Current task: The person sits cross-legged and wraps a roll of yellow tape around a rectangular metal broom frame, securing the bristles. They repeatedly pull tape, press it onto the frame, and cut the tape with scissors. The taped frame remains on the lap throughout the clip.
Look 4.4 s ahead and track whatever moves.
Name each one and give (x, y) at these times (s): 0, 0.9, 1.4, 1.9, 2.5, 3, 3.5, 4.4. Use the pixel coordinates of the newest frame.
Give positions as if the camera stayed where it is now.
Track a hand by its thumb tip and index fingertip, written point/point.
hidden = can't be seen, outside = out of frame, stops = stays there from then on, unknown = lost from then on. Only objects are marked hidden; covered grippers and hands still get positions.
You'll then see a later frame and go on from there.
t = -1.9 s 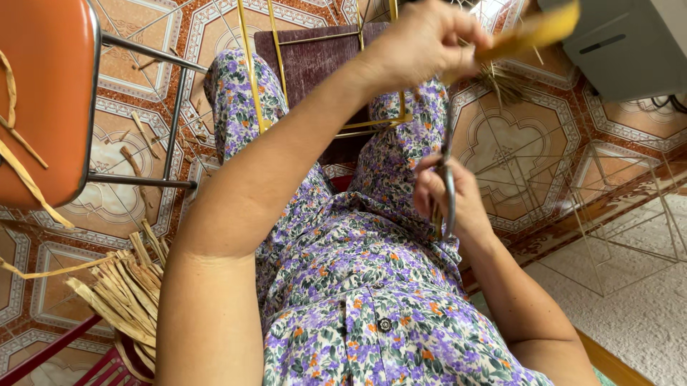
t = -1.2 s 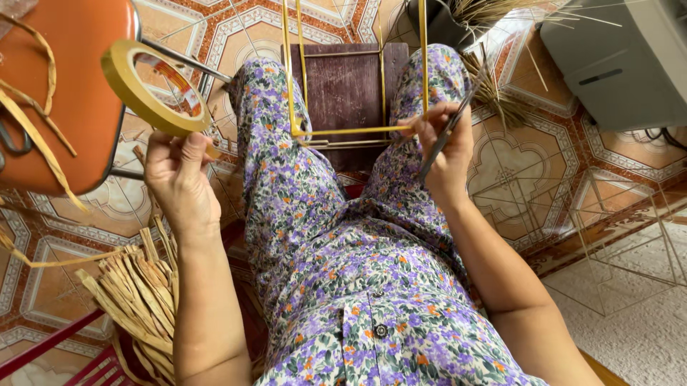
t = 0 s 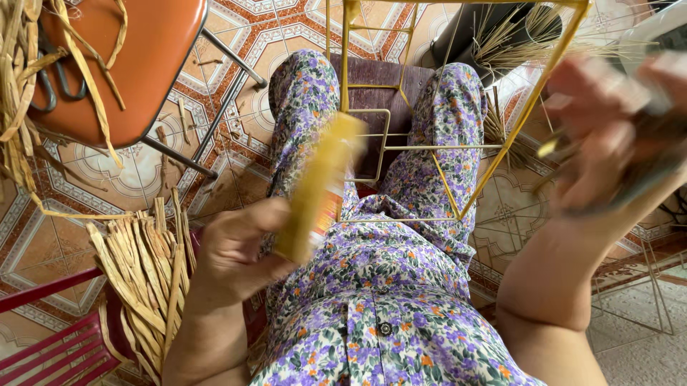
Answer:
roll of yellow tape: (320, 189) (485, 163) (523, 180) (562, 155) (548, 155) (571, 160) (525, 142) (544, 150)
large metal scissors: (639, 150) (597, 183) (644, 201) (657, 167) (647, 158) (653, 185) (593, 146) (680, 231)
rectangular wire frame with yellow tape: (419, 107) (419, 107) (419, 107) (427, 109) (419, 106) (415, 105) (411, 105) (390, 102)
left hand: (304, 258)/(305, 229) (381, 137)/(370, 133) (397, 145)/(389, 137) (395, 146)/(387, 140) (443, 155)/(466, 134) (452, 151)/(452, 147) (487, 157)/(484, 148) (519, 144)/(525, 133)
right hand: (593, 116)/(624, 64) (551, 200)/(556, 150) (633, 218)/(595, 146) (595, 165)/(622, 134) (581, 168)/(605, 135) (592, 184)/(631, 149) (543, 157)/(566, 127) (583, 220)/(622, 194)

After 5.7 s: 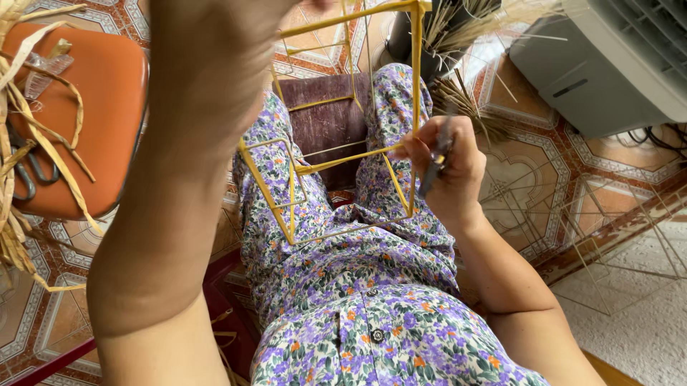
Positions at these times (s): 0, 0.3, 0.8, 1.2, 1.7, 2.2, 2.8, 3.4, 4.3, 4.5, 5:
roll of yellow tape: hidden (52, 52) (224, 222) (371, 238) (367, 204) (378, 197) (493, 155) (464, 143) (477, 161) (485, 163) (484, 148)
large metal scissors: (439, 155) (471, 65) (525, 65) (455, 173) (464, 187) (480, 163) (565, 169) (531, 139) (534, 153) (525, 154) (449, 232)
rectangular wire frame with yellow tape: (333, 123) (341, 98) (336, 87) (336, 87) (336, 87) (343, 98) (342, 109) (346, 107) (325, 99) stops
right hand: (414, 138)/(431, 130) (433, 73)/(441, 66) (464, 33)/outside (415, 235)/(413, 172) (424, 221)/(428, 175) (443, 203)/(449, 164) (512, 175)/(533, 144) (484, 157)/(506, 127) (483, 169)/(508, 138) (479, 172)/(503, 142) (426, 265)/(429, 233)

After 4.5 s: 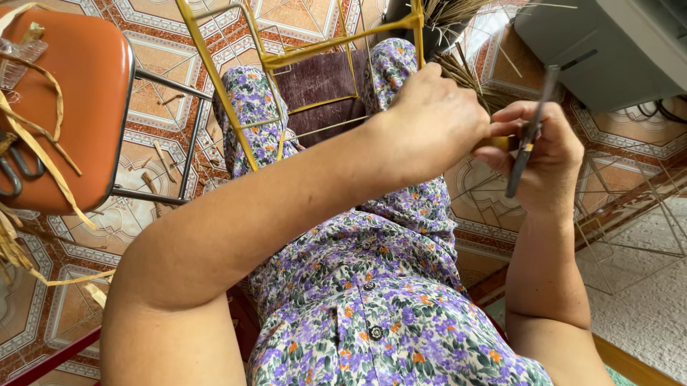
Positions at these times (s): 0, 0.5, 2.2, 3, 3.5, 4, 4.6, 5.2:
roll of yellow tape: (488, 142) (487, 126) hidden (119, 144) (193, 134) (266, 150) (343, 45) (334, 32)
large metal scissors: (531, 131) (451, 215) (453, 175) hidden hidden outside (433, 13) outside
rectangular wire frame with yellow tape: (317, 75) (317, 75) (320, 74) hidden hidden (332, 34) (332, 34) (323, 26)
left hand: (458, 139)/(453, 139) (452, 139)/(457, 134) (190, 31)/(176, 20) (152, 181)/(143, 172) (200, 202)/(191, 173) (260, 216)/(255, 197) (249, 50)/(224, 23) (266, 50)/(254, 41)
right hand: (481, 151)/(508, 118) (428, 249)/(430, 216) (418, 153)/(441, 149) unknown

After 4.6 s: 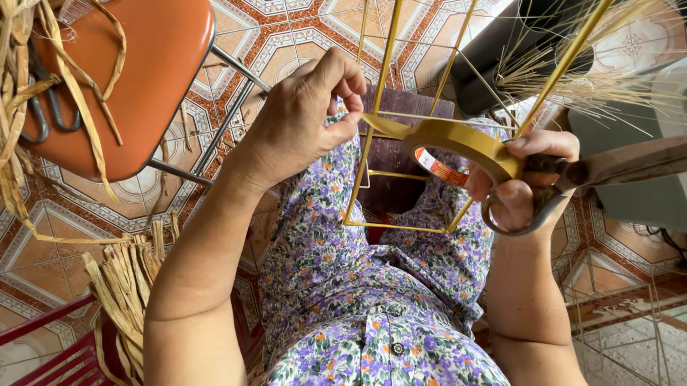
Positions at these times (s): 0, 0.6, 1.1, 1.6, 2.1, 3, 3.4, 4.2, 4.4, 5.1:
roll of yellow tape: (462, 152) (464, 144) (553, 151) (537, 138) (530, 138) (469, 141) (464, 141) (462, 110) (559, 99) (524, 100)
large metal scissors: (574, 175) (575, 144) (611, 162) (581, 144) (575, 135) (519, 134) (512, 148) (529, 98) (624, 66) (561, 70)
rectangular wire frame with yellow tape: (440, 113) (437, 111) (434, 112) (438, 110) (436, 109) (401, 114) (439, 90) (417, 89) (423, 90) (425, 94)
left hand: (361, 114)/(354, 90) (375, 116)/(367, 104) (367, 117)/(352, 102) (374, 117)/(377, 99) (400, 117)/(405, 104) (443, 175)/(423, 163) (412, 135)/(387, 148) (336, 104)/(339, 98) (335, 101)/(336, 101) (335, 92)/(330, 91)
right hand: (510, 190)/(523, 156) (525, 178)/(523, 133) (558, 174)/(590, 135) (535, 153)/(563, 124) (529, 148)/(554, 119) (480, 160)/(489, 120) (458, 156)/(492, 122) (487, 120)/(498, 56) (569, 94)/(597, 59) (521, 94)/(551, 73)

